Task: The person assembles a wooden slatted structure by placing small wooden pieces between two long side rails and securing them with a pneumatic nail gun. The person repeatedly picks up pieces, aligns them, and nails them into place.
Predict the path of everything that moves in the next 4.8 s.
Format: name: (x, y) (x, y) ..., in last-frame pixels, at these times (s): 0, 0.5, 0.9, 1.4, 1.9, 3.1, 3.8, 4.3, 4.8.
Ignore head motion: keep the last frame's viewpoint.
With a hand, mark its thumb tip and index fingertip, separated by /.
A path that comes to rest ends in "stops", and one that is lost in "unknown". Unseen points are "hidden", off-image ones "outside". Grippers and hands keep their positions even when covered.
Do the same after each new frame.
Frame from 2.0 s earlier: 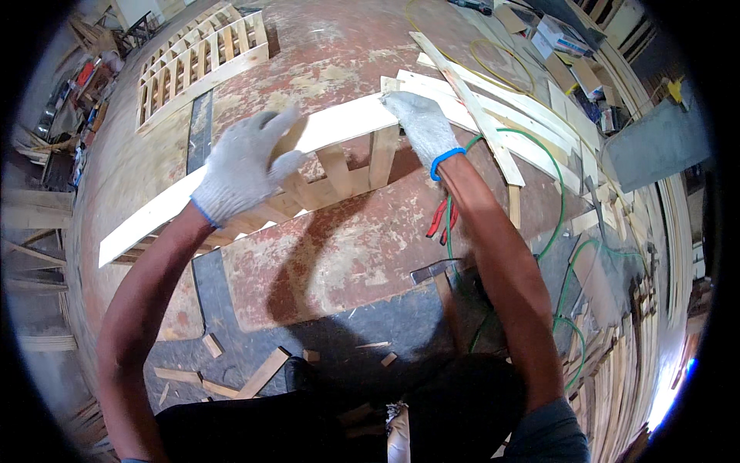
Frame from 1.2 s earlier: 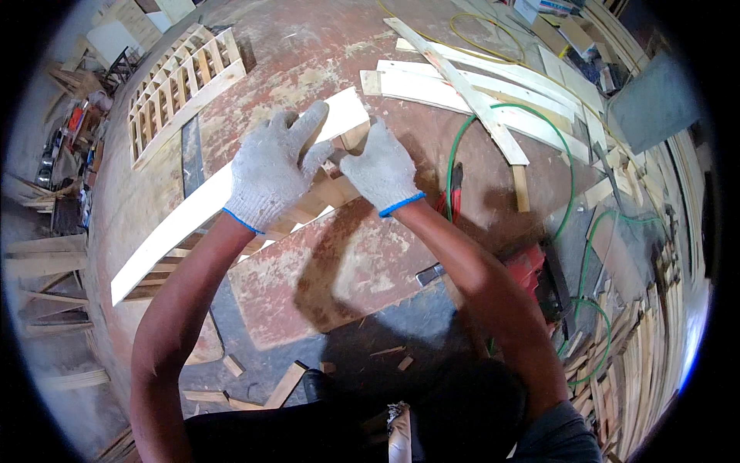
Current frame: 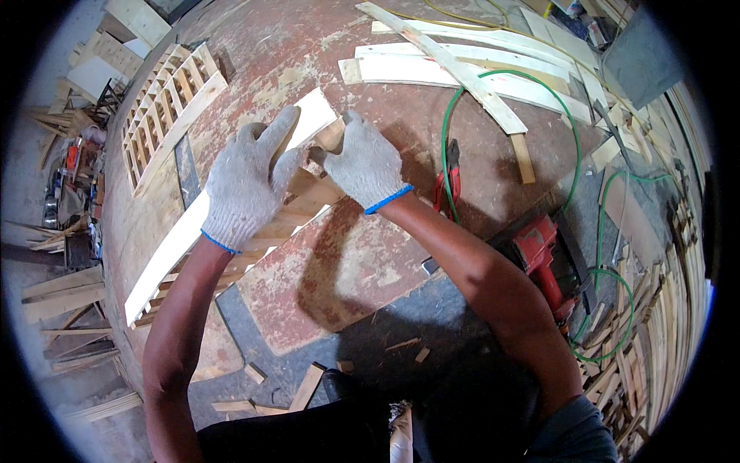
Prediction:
wooden slatted frame: (277, 222) (279, 223) (281, 226) (283, 226) (287, 219) (243, 219) stops
red pneumatic nail gun: (543, 257) (543, 257) (543, 257) (543, 257) (543, 257) (531, 257) (542, 252) (557, 180) (382, 47)
left hand: (289, 154)/(288, 110) (295, 152)/(292, 109) (310, 147)/(289, 100) (310, 142)/(292, 99) (309, 139)/(293, 98) (310, 132)/(293, 92) (311, 128)/(295, 96) (310, 132)/(296, 92) (317, 130)/(299, 98)
right hand: (313, 154)/(345, 119) (314, 153)/(343, 126) (333, 150)/(346, 126) (319, 149)/(346, 123) (317, 149)/(343, 123) (513, 270)/(532, 239) (540, 275)/(559, 244) (572, 200)/(575, 211) (432, 22)/(449, 56)

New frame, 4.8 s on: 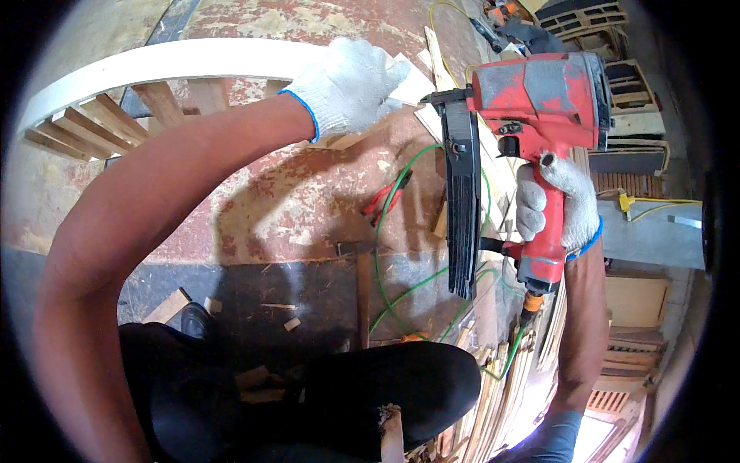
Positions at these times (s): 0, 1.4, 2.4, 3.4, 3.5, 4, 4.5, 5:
long white wooden rail: (208, 58) (212, 54) (171, 57) (257, 67) (266, 71) (253, 61) (235, 65) (220, 69)
wooden slatted frame: (208, 98) (208, 98) (208, 98) (265, 126) (274, 126) (282, 126) (280, 124) (263, 130)
red pneumatic nail gun: (530, 145) (519, 125) (510, 139) (518, 137) (513, 145) (443, 123) (369, 73) (283, 58)
left hand: (391, 99)/(398, 67) (388, 106)/(387, 61) (362, 77)/(362, 38) (91, 110)/(110, 110) (112, 100)/(132, 102) (177, 108)/(169, 59) (189, 111)/(190, 64) (191, 116)/(193, 72)
right hand: (549, 159)/(535, 170) (537, 133)/(529, 152) (527, 157)/(524, 179) (513, 146)/(508, 166) (517, 150)/(510, 172) (456, 170)/(455, 157) (402, 132)/(402, 116) (300, 129)/(334, 151)

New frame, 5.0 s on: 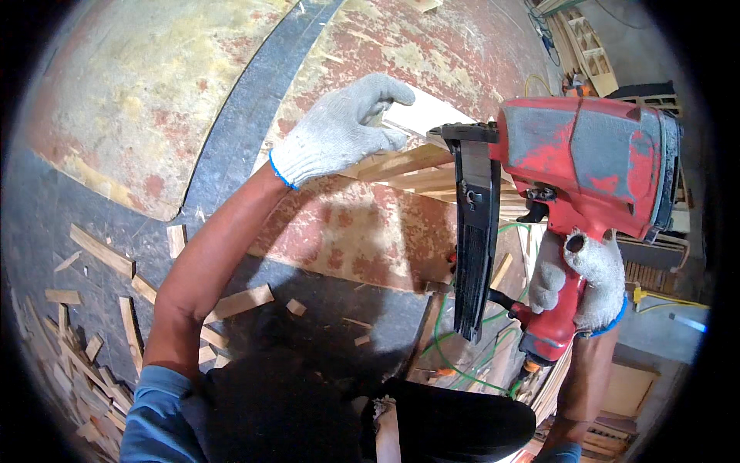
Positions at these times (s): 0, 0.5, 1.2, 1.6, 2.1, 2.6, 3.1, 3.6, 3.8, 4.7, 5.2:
red pneumatic nail gun: (567, 199) (564, 198) (562, 192) (559, 192) (555, 188) (555, 189) (554, 187) (555, 190) (556, 190) (555, 187) (553, 183)
left hand: (395, 144)/(406, 102) (393, 147)/(418, 101) (397, 144)/(415, 104) (396, 147)/(417, 110) (403, 154)/(419, 110) (406, 83)/(429, 86) (425, 104)/(439, 112) (405, 144)/(417, 104) (401, 143)/(415, 105) (379, 155)/(374, 132) (382, 158)/(380, 133)
right hand: (574, 251)/(558, 253) (571, 248)/(554, 260) (559, 247)/(554, 271) (560, 246)/(546, 244) (551, 250)/(542, 248) (548, 255)/(543, 258) (552, 259)/(543, 243) (552, 261)/(544, 256) (554, 247)/(550, 272) (547, 255)/(548, 290) (559, 232)/(552, 281)

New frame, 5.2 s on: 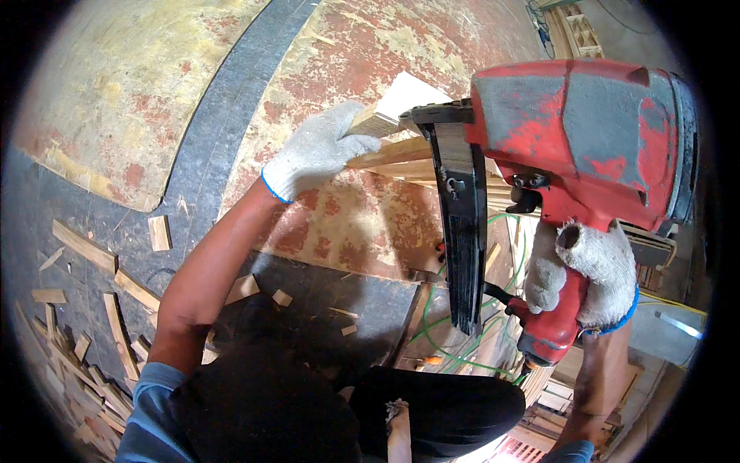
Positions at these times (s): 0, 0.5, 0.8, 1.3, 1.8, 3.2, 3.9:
long white wooden rail: (419, 95) (422, 92) (409, 89) (443, 109) (465, 123) (449, 121) (446, 123)
wooden slatted frame: (399, 156) (402, 157) (390, 155) (423, 156) (431, 165) stops
red pneumatic nail gun: (561, 181) (563, 177) (548, 171) (575, 227) (558, 226) (568, 215) (573, 207)
left hand: (374, 144)/(372, 117) (370, 143)/(369, 119) (366, 139)/(363, 116) (378, 135)/(370, 101) (408, 127)/(436, 71) (408, 128)/(439, 83) (400, 130)/(437, 86)
right hand: (565, 231)/(556, 282) (551, 245)/(547, 268) (546, 237)/(540, 278) (562, 267)/(556, 294) (552, 263)/(536, 274) (577, 238)/(561, 273) (581, 229)/(571, 261)

